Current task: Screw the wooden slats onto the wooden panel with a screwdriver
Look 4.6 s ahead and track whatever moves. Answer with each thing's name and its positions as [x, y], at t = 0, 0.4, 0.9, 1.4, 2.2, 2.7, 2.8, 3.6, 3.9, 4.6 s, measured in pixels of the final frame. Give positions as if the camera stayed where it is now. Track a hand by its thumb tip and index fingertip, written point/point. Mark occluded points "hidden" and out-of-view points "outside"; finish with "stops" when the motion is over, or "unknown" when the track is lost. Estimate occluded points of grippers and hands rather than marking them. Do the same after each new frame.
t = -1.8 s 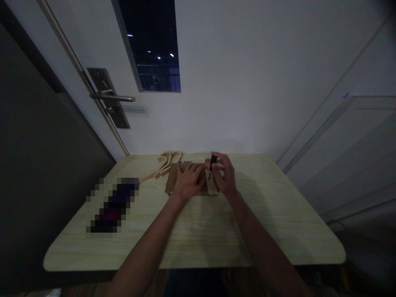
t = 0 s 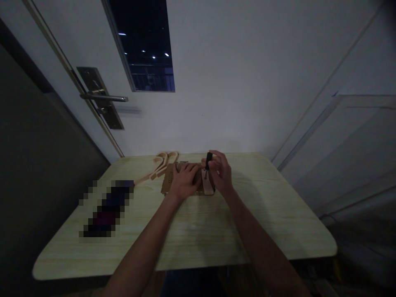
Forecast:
left hand: [201, 178]/[203, 168] [201, 179]/[203, 168] [200, 178]/[203, 168] [200, 177]/[203, 167] [192, 177]/[203, 167] [194, 176]/[203, 167] [194, 176]/[203, 167] [194, 178]/[202, 168] [194, 178]/[202, 167] [197, 178]/[203, 167]

